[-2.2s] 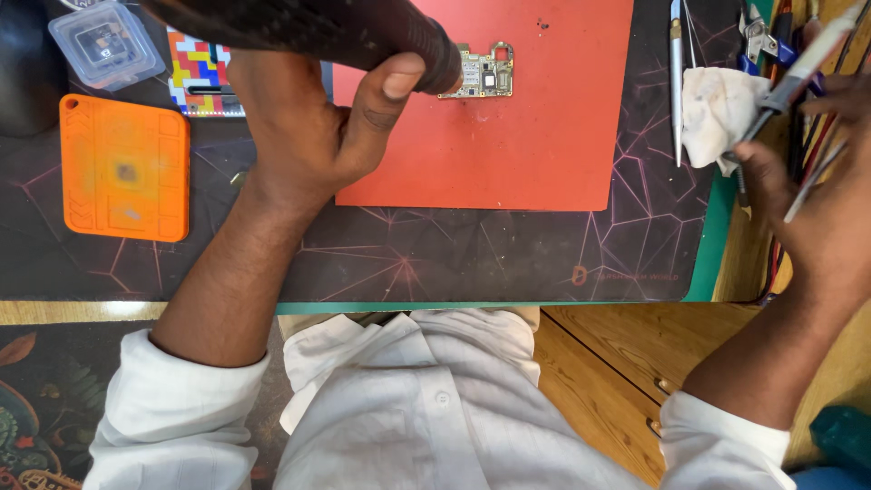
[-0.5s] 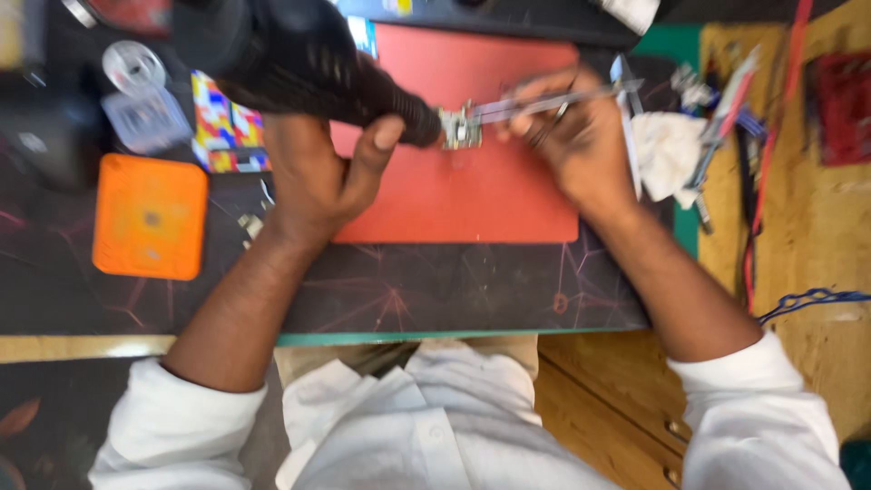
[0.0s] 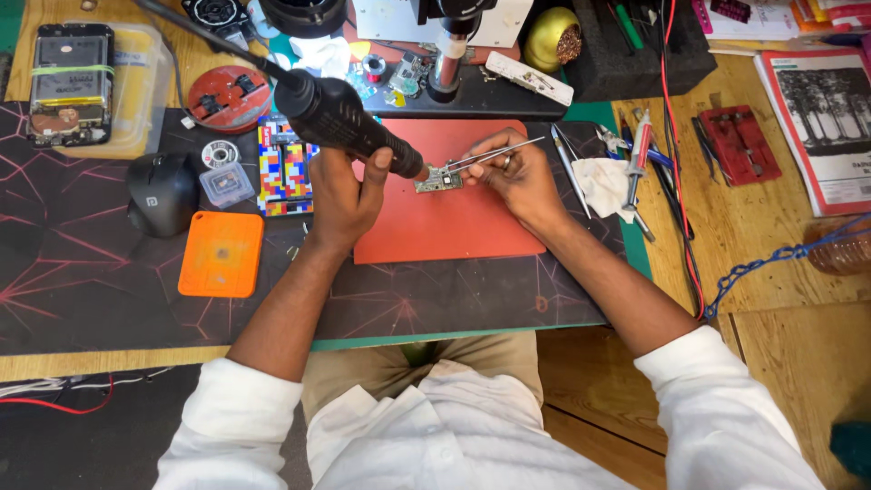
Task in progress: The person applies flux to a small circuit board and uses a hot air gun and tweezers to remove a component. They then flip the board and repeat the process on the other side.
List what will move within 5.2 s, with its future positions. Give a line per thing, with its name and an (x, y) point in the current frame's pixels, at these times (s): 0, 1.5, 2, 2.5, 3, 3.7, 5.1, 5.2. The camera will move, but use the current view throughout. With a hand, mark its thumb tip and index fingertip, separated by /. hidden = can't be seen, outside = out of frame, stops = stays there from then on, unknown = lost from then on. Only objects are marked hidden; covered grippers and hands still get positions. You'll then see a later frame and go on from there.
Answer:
black hot air gun: (343, 120) (353, 79) (352, 79) (347, 76) (352, 84) (347, 82) (346, 90) (347, 90)
metal tweezers: (493, 152) (524, 116) (524, 120) (522, 121) (511, 129) (510, 131) (559, 97) (560, 97)
left hand: (390, 150)/(371, 136) (409, 123)/(385, 103) (412, 128)/(386, 106) (407, 125)/(384, 105) (413, 131)/(387, 111) (408, 126)/(380, 110) stops
right hand: (475, 169)/(480, 154) (496, 138)/(503, 119) (494, 141)/(502, 123) (493, 141)/(501, 122) (481, 150)/(484, 136) (480, 152)/(484, 137) (526, 109)/(539, 96) (530, 107)/(543, 94)

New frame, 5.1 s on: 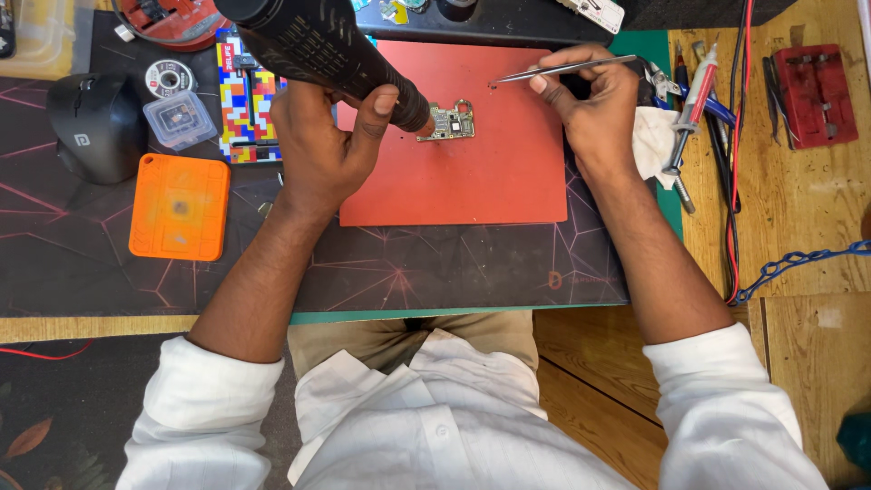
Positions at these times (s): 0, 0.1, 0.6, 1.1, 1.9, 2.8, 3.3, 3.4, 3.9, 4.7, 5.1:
black hot air gun: (324, 49) (325, 49) (324, 53) (334, 62) (336, 71) (328, 76) (326, 75) (327, 75) (328, 79) (311, 67) (304, 67)
metal tweezers: (566, 68) (567, 68) (565, 68) (515, 110) (508, 118) (544, 95) (567, 79) (569, 77) (567, 79) (516, 122) (512, 129)
left hand: (393, 95)/(361, 77) (394, 96)/(362, 77) (394, 99)/(362, 79) (399, 106)/(367, 85) (398, 110)/(366, 86) (383, 103)/(352, 85) (383, 101)/(348, 82) (382, 101)/(349, 80) (376, 104)/(349, 86) (385, 105)/(354, 84) (387, 105)/(357, 78)
right hand: (530, 82)/(544, 66) (534, 80)/(549, 64) (532, 82)/(546, 65) (482, 133)/(490, 110) (474, 141)/(482, 122) (509, 111)/(526, 91) (533, 91)/(550, 73) (534, 91)/(550, 74) (533, 91)/(548, 73) (481, 145)/(488, 124) (478, 151)/(482, 131)

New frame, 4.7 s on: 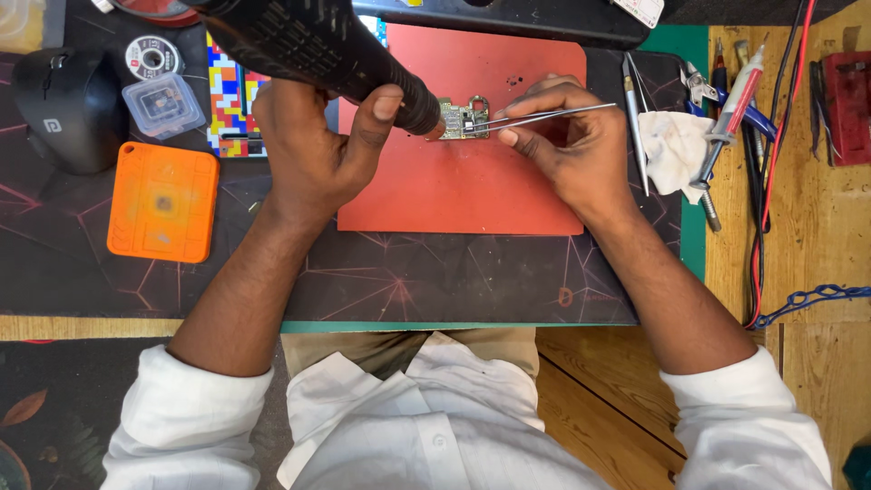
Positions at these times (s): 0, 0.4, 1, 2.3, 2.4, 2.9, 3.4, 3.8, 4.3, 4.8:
black hot air gun: (310, 44) (302, 46) (300, 55) (329, 68) (325, 67) (314, 74) (263, 81) (247, 81) (257, 82) (256, 82)
metal tweezers: (542, 117) (536, 123) (538, 128) (552, 113) (552, 114) (556, 114) (564, 134) (566, 133) (546, 142) (546, 137)
left hand: (397, 95)/(361, 66) (400, 98)/(365, 61) (399, 101)/(365, 70) (407, 101)/(370, 71) (401, 102)/(370, 73) (395, 100)/(363, 73) (326, 110)/(283, 68) (303, 115)/(254, 66) (316, 111)/(267, 64) (313, 111)/(264, 63)
right hand: (499, 139)/(509, 116) (495, 144)/(502, 123) (498, 147)/(508, 125) (513, 131)/(532, 116) (511, 131)/(532, 119) (517, 132)/(537, 117) (533, 128)/(549, 118) (533, 130)/(546, 117) (512, 140)/(526, 132) (512, 134)/(528, 126)

